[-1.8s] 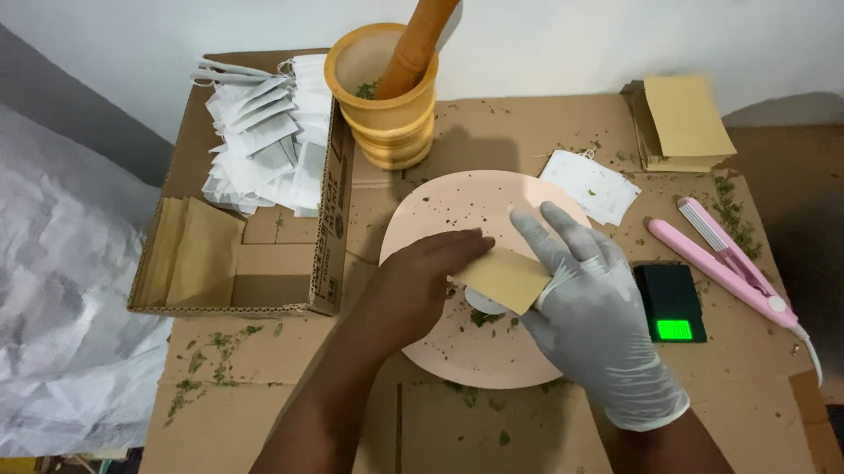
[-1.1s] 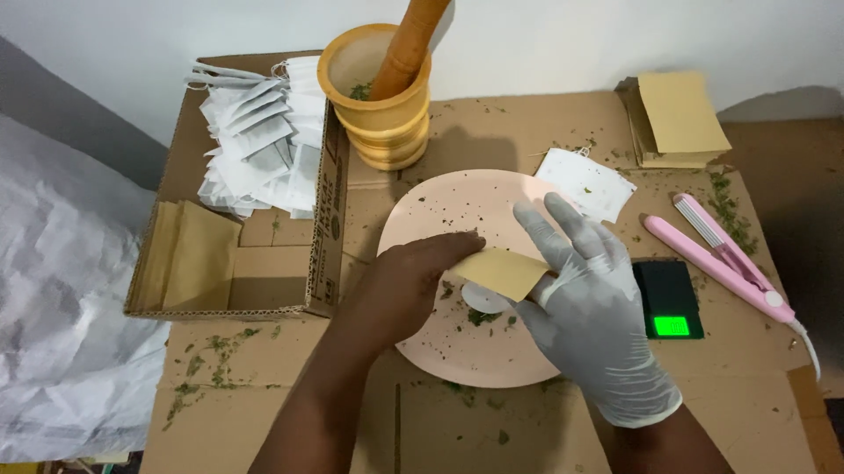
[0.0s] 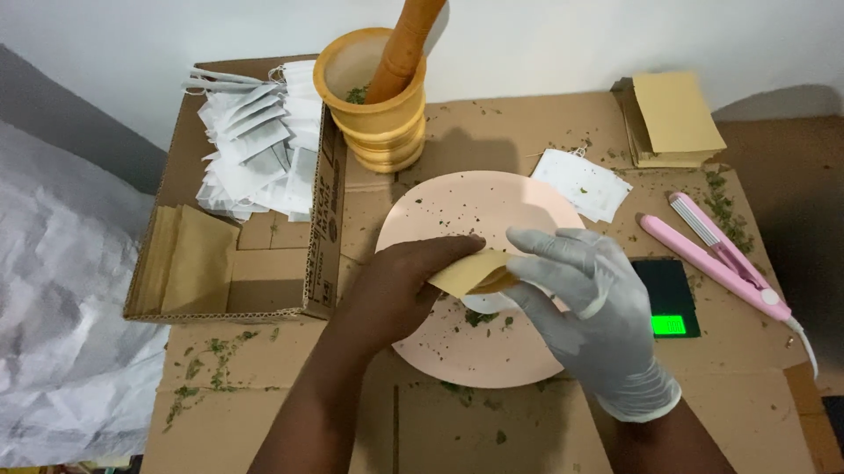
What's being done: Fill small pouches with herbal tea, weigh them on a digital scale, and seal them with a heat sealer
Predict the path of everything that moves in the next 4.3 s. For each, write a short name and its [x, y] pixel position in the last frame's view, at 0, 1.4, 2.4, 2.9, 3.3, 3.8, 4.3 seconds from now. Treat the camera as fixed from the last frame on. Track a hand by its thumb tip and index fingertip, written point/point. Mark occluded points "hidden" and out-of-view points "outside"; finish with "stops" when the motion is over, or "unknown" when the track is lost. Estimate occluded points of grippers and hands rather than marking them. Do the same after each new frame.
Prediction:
brown paper pouch: [472, 274] [481, 275] [488, 274] [494, 274] [496, 284] [497, 296] [501, 298]
pink heat sealer: [715, 259] [715, 259] [715, 250] [725, 247] [696, 222] [547, 269] [544, 269]
left hand: [441, 284]/[479, 242] [466, 252]/[440, 280] [474, 256]/[490, 254] [483, 256]/[498, 255] [484, 264]/[489, 275] [484, 270]/[476, 289] [490, 275]/[470, 296]
right hand: [507, 278]/[516, 264] [525, 261]/[536, 218] [723, 281]/[754, 245] [733, 285]/[738, 247] [699, 276]/[701, 223] [555, 296]/[560, 264] [552, 299]/[564, 256]

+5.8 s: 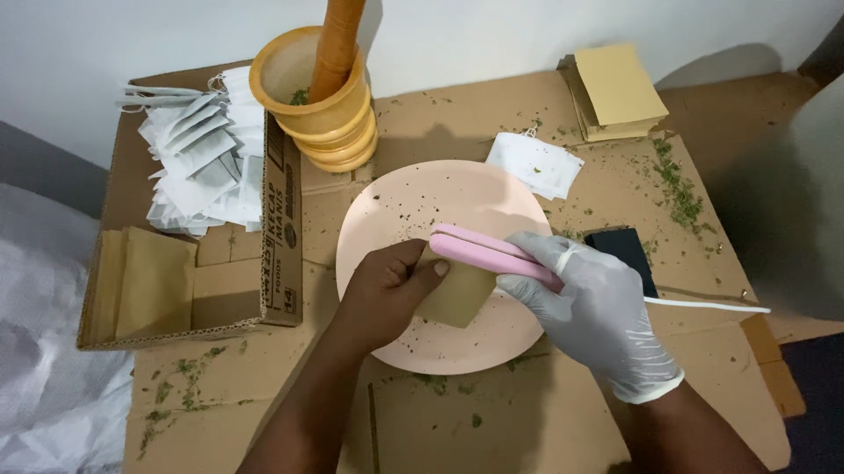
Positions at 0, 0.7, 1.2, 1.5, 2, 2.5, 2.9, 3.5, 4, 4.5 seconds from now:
brown paper pouch: [460, 287] [463, 274] stops
left hand: [443, 264]/[437, 282] [435, 262]/[443, 248] [438, 276]/[448, 253] [440, 276]/[449, 262] [443, 277]/[452, 260] [443, 280]/[451, 264] [445, 279]/[452, 264] [445, 279]/[453, 264] [443, 280]/[452, 264] [445, 279]/[452, 271]
right hand: [503, 283]/[514, 240] [508, 272]/[520, 240] [517, 273]/[527, 235] stops

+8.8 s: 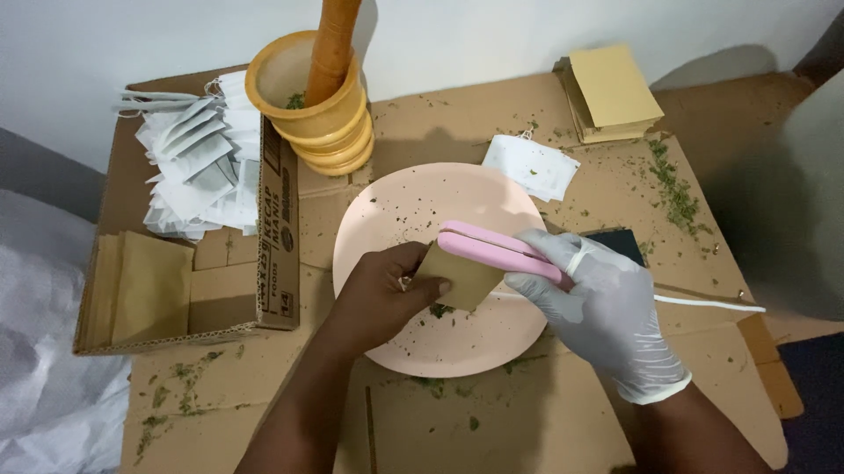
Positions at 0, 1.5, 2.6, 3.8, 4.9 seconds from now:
brown paper pouch: [459, 275] [464, 271] [468, 266] [450, 249] [451, 281]
pink heat sealer: [500, 249] [521, 236] [664, 198] [552, 238] [552, 238]
left hand: [441, 282]/[448, 275] [441, 282]/[446, 277] [464, 265]/[449, 289] [452, 261]/[449, 233] [405, 253]/[411, 234]
right hand: [511, 277]/[525, 237] [531, 268]/[543, 243] [650, 224]/[682, 192] [476, 281]/[476, 257] [505, 265]/[498, 232]

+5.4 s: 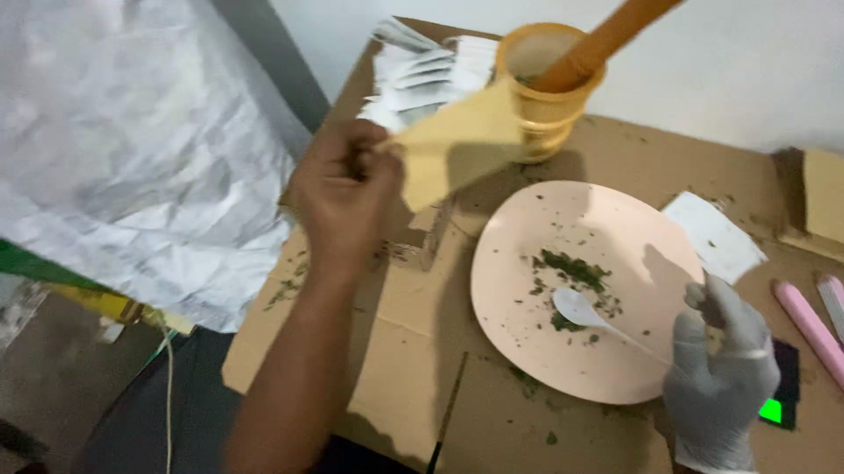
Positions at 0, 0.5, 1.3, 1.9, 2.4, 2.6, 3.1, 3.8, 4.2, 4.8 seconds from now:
brown paper pouch: [455, 145] [336, 164] [350, 179] hidden hidden hidden hidden hidden [358, 186] [358, 186]
left hand: [387, 160]/[386, 143] [296, 189]/[300, 185] [327, 206]/[321, 193] [366, 182]/[365, 166] [355, 180]/[362, 177] [356, 180]/[364, 171] [357, 193]/[371, 166] [379, 173]/[378, 144] [371, 48]/[363, 40] [376, 42]/[375, 31]
right hand: [692, 312]/[705, 279] [690, 313]/[696, 281] [694, 311]/[704, 280] [696, 310]/[705, 280] [699, 311]/[707, 281] [700, 308]/[708, 282] [698, 311]/[707, 284] [698, 309]/[709, 284] [695, 321]/[694, 295] [598, 302]/[592, 272]

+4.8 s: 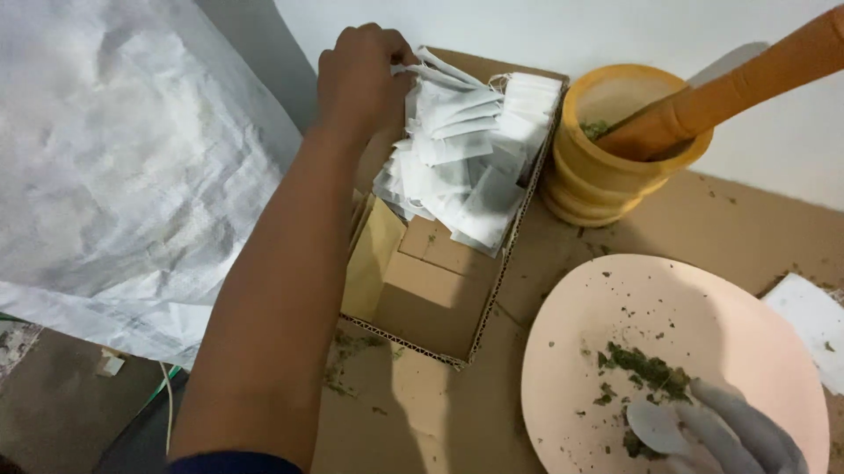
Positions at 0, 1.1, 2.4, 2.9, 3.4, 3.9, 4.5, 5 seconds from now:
white tea bag: [433, 76] [518, 144] [696, 433] [691, 414] [694, 411] [665, 397] [677, 413] [680, 419]
left hand: [409, 80]/[408, 67] [521, 122]/[518, 90] [690, 418]/[728, 405] [690, 438]/[687, 376] [706, 451]/[694, 384] [669, 405]/[663, 386] [682, 426]/[677, 410] [680, 430]/[675, 406]
right hand: [685, 446]/[676, 400] [660, 444]/[679, 402] [720, 446]/[752, 411] [733, 439]/[774, 409] [733, 437]/[780, 410] outside outside outside

